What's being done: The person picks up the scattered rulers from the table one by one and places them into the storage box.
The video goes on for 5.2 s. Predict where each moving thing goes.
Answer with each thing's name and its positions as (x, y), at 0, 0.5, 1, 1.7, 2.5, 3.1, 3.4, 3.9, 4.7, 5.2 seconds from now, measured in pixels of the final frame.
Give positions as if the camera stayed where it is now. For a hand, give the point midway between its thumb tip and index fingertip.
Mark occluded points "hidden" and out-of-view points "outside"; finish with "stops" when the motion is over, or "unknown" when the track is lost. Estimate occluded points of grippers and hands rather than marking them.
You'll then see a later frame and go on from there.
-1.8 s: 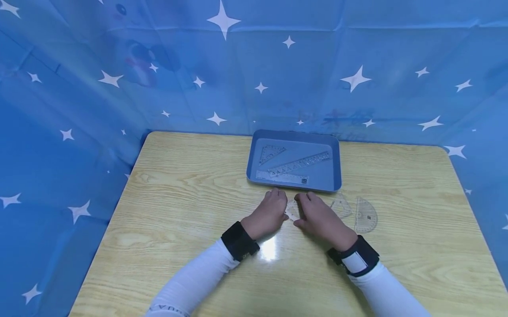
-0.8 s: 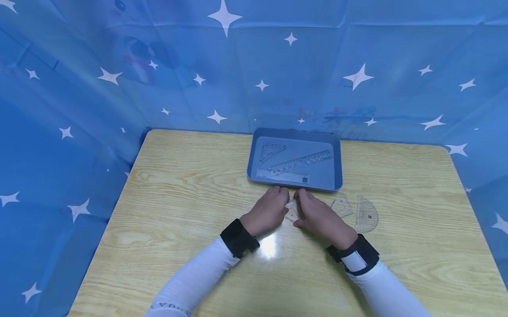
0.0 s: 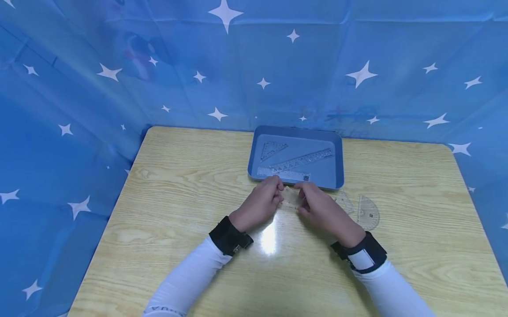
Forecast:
clear triangle ruler: (290, 198) (286, 186) (285, 176) (283, 167) (282, 154) (279, 151) stops
clear triangle ruler: (344, 204) (344, 204) (344, 204) (344, 204) (344, 204) (344, 204) (344, 204) (344, 204) (340, 212) (332, 218)
left hand: (281, 193) (278, 181) (280, 173) (277, 166) (274, 152) (275, 149) (275, 148) (275, 150) (277, 150) (276, 158)
right hand: (295, 196) (295, 190) (294, 179) (289, 167) (292, 157) (318, 159) (331, 161) (344, 164) (339, 210) (328, 211)

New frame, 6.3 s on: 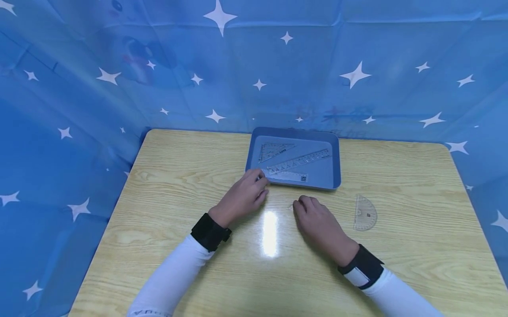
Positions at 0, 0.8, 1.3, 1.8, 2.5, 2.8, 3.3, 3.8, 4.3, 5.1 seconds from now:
clear triangle ruler: (296, 209) (295, 204) (298, 204) (296, 205) (295, 208) (295, 209) (293, 207) (289, 197) (287, 176) (282, 160)
left hand: (267, 188) (278, 207) (289, 205) (287, 207) (285, 207) (287, 206) (288, 197) (281, 187) (283, 176) (278, 158)
right hand: (298, 206) (305, 203) (309, 204) (306, 204) (305, 207) (305, 207) (305, 204) (298, 197) (295, 176) (287, 157)

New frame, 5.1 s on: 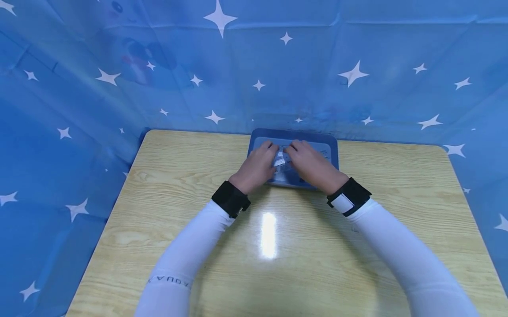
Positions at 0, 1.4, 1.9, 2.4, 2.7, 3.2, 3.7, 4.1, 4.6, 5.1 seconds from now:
clear triangle ruler: (281, 161) (278, 154) stops
clear semicircular protractor: (365, 215) (365, 215) (365, 215) (365, 215) (365, 215) (366, 211) (358, 208) (340, 208) (318, 207) (303, 209)
left hand: (277, 159) (272, 150) (272, 152) (278, 153) (286, 160) (294, 170) (294, 181) (294, 192) (292, 204) (293, 209)
right hand: (286, 158) (306, 162) (316, 166) (324, 171) (341, 173) (365, 205) (355, 213) (337, 209) (317, 209) (302, 210)

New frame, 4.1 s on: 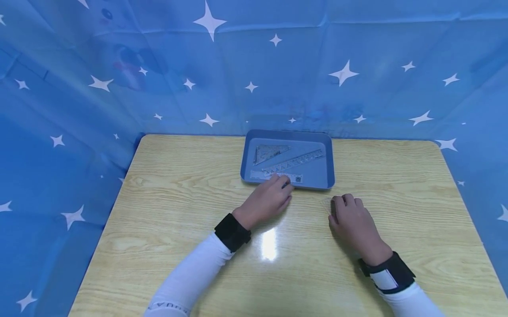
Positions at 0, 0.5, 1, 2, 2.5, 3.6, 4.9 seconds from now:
clear semicircular protractor: (331, 208) (309, 208) (295, 210) stops
left hand: (289, 192) (288, 204) (289, 209) stops
right hand: (332, 207) (313, 208) (298, 209) stops

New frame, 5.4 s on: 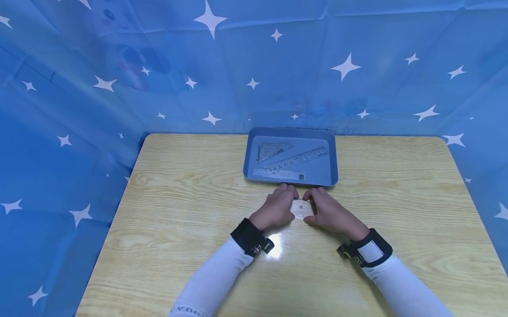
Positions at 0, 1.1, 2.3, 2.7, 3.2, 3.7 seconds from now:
clear semicircular protractor: (301, 209) (291, 198) (280, 165) (279, 154) stops
left hand: (293, 207) (283, 191) (274, 164) (272, 153) (270, 148) (271, 149)
right hand: (303, 209) (297, 197) (285, 164) (288, 156) (303, 159) (323, 166)

